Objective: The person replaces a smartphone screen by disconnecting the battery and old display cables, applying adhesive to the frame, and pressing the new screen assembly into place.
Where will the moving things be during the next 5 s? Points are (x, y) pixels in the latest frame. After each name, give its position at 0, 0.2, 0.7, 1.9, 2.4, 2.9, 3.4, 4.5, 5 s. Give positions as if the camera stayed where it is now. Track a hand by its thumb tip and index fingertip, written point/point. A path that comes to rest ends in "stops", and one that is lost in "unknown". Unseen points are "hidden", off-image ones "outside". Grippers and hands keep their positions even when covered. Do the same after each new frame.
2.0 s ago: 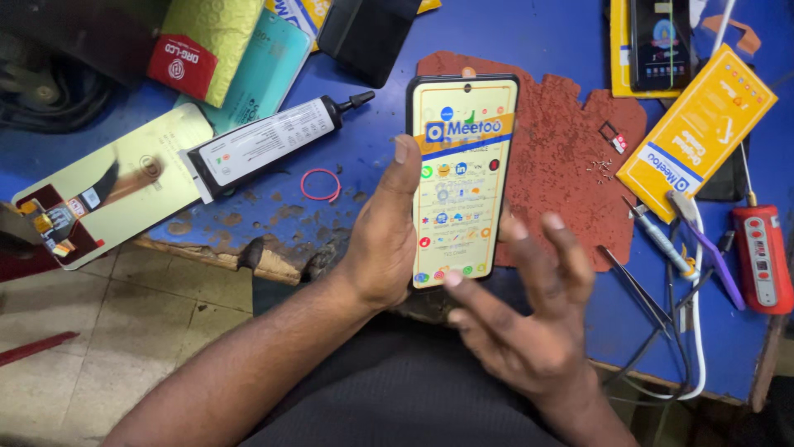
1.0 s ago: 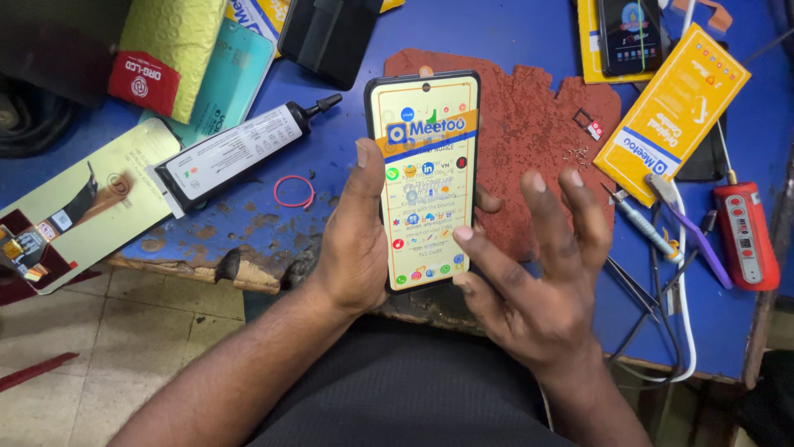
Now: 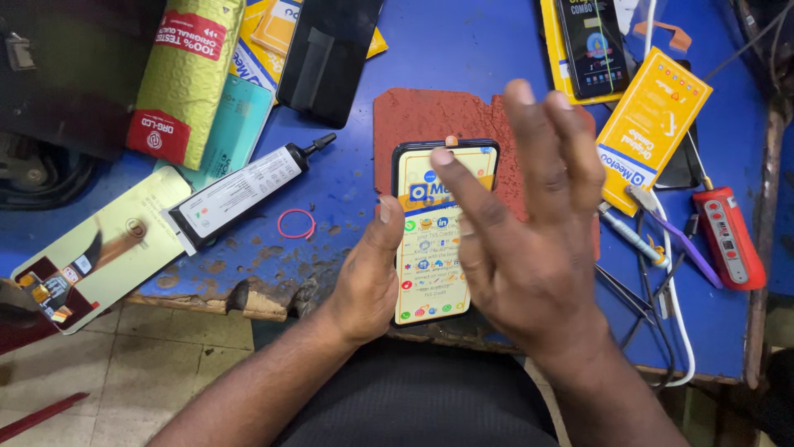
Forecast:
smartphone body frame: (443, 232) (433, 233) (432, 220) (424, 218) (422, 213) (545, 213) (458, 225) (442, 232) (442, 232)
Meetoo screen with yellow backing: (444, 233) (433, 233) (428, 221) (423, 220) (428, 217) (591, 223) (633, 242) (635, 256) (654, 269)
small red pull tab: hidden hidden hidden hidden hidden (571, 190) (687, 233) (672, 242) (664, 263)
left hand: (379, 200)/(461, 192) (376, 198)/(455, 192) (353, 190)/(441, 183) (346, 187)/(450, 177) (360, 183)/(467, 166) (615, 316)/(571, 155) (493, 275)/(426, 139) (692, 327)/(695, 239) (690, 291)/(658, 264)
right hand: (473, 206)/(442, 156) (447, 216)/(406, 167) (429, 305)/(393, 280) (534, 276)/(525, 246) (519, 290)/(522, 260) (508, 282)/(546, 205) (567, 285)/(631, 190) (580, 286)/(644, 182) (576, 277)/(609, 220)

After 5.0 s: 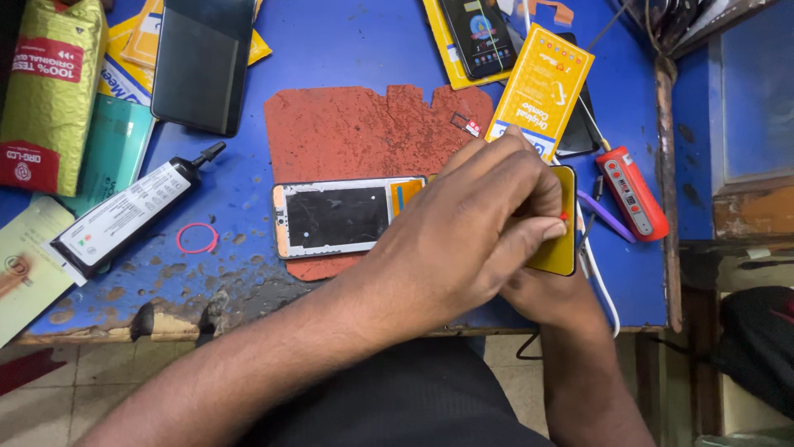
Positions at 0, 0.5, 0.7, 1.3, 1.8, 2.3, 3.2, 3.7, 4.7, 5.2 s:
Meetoo screen with yellow backing: (546, 223) (519, 193) (521, 196) (493, 203) (470, 200) stops
black and white glue tube: (125, 216) (125, 216) (125, 216) (143, 198) (343, 321) (378, 257) (361, 223) (363, 224) (392, 220) (410, 220)
black glue cap with pin: (212, 151) (212, 151) (212, 151) (212, 151) (225, 356) (282, 276) hidden hidden hidden hidden
small red pull tab: (563, 217) (513, 259) (495, 274) (449, 313) stops
left hand: (556, 238)/(525, 217) (517, 348)/(520, 329) (443, 381)/(470, 354) (150, 222)/(112, 158) (285, 348)/(254, 304) (253, 269)/(241, 266) (315, 283)/(310, 277) stops
right hand: (477, 244)/(500, 183) (495, 226)/(525, 124) (491, 245)/(545, 129) (580, 196)/(595, 155) (425, 291)/(412, 260) (397, 265)/(400, 237) (363, 222)/(374, 207) (366, 221)/(372, 206) (405, 221)/(405, 205) (417, 214)/(423, 201)

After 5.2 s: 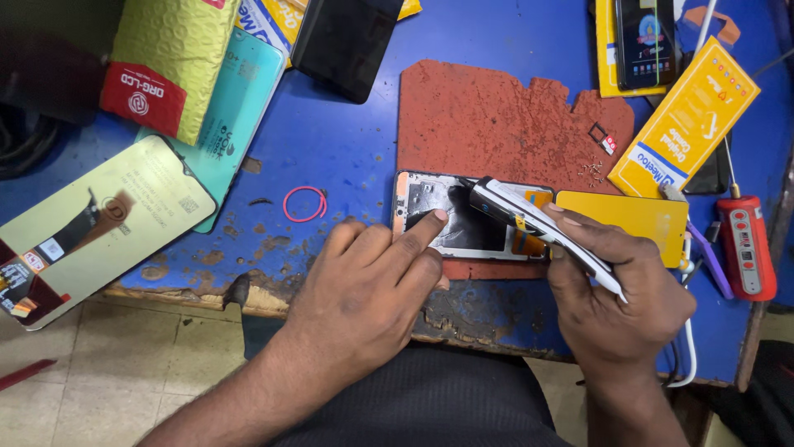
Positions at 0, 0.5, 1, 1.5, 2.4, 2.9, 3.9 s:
black and white glue tube: (546, 233) (571, 236) (590, 238) (605, 238) (640, 238) (641, 242) (649, 250)
right hand: (561, 231)/(578, 221) (578, 228)/(605, 225) (597, 234)/(627, 242) (613, 244)/(640, 240) (649, 248)/(676, 247) (650, 253)/(679, 248) (653, 267)/(682, 260)

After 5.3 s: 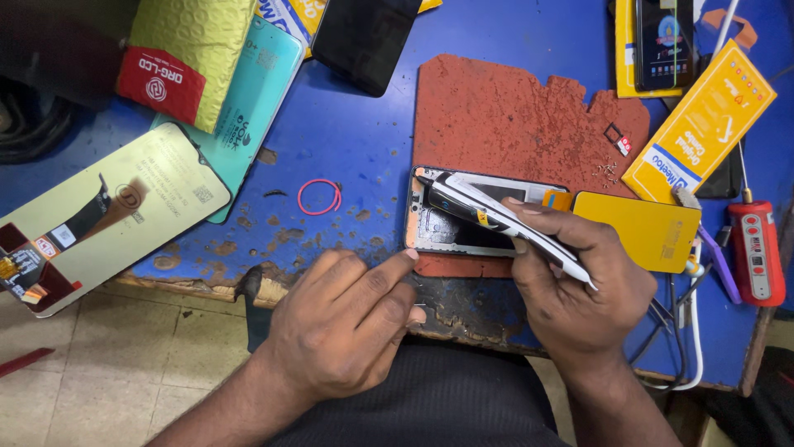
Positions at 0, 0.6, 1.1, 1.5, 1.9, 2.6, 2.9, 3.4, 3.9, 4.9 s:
black and white glue tube: (511, 225) (513, 231) (513, 234) (509, 242) (509, 249) (513, 274) (513, 273) (509, 284) (514, 281) (542, 260)
black glue cap with pin: hidden hidden hidden hidden hidden hidden (389, 288) (359, 251) (409, 250) (415, 240)
left hand: (418, 305)/(404, 288) (420, 303)/(404, 287) (421, 301)/(406, 287) (420, 302)/(405, 288) (421, 303)/(404, 291) (416, 304)/(403, 290) (405, 292)/(387, 267) (367, 246)/(357, 225) (416, 255)/(424, 230) (415, 241)/(430, 222)
right hand: (518, 228)/(539, 218) (519, 233)/(540, 222) (518, 238)/(540, 225) (510, 246)/(535, 229) (512, 257)/(533, 239) (520, 275)/(533, 260) (519, 272)/(533, 259) (520, 282)/(530, 265) (522, 283)/(532, 267) (552, 264)/(562, 240)

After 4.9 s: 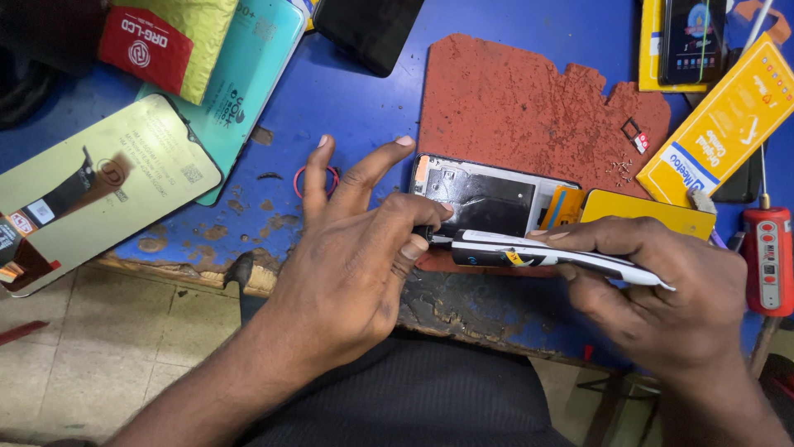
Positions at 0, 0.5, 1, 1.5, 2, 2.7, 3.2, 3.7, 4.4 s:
black and white glue tube: (556, 258) (564, 270) (578, 250) (579, 251) (597, 256) (630, 266) (660, 273) (660, 285) outside
left hand: (423, 233)/(439, 213) (423, 229)/(438, 205) (423, 229)/(439, 207) (424, 232)/(437, 210) (425, 230)/(437, 206) (422, 227)/(436, 208) (420, 227)/(425, 216) (418, 230)/(422, 218) (515, 129)/(526, 122)
right hand: (566, 264)/(579, 239) (579, 278)/(580, 249) (587, 249)/(601, 231) (582, 252)/(596, 233) (600, 260)/(619, 239) (632, 264)/(652, 253) (665, 273)/(674, 260) (676, 291)/(663, 264) outside

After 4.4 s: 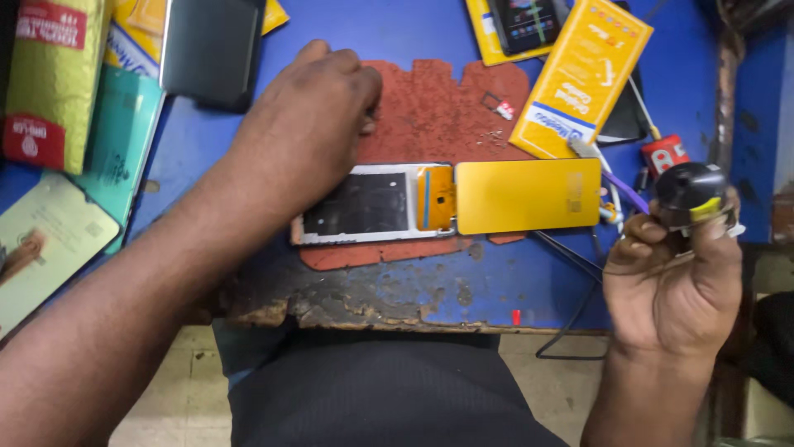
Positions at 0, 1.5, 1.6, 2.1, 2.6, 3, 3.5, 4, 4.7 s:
Meetoo screen with yellow backing: (528, 196) (360, 195) (360, 197) (358, 199) (359, 202) stops
black and white glue tube: (695, 202) (548, 222) (546, 222) (546, 221) (555, 213) (555, 206) (554, 208) (557, 202) (560, 199)
left hand: (359, 119)/(363, 111) (391, 239)/(360, 129) (391, 241)/(366, 134) (393, 242)/(369, 135) (393, 242)/(362, 129) stops
right hand: (718, 223)/(701, 215) (557, 218)/(627, 205) (554, 218)/(623, 204) (554, 217)/(622, 202) (561, 210)/(626, 196) (559, 205)/(626, 192) (562, 204)/(627, 189) stops

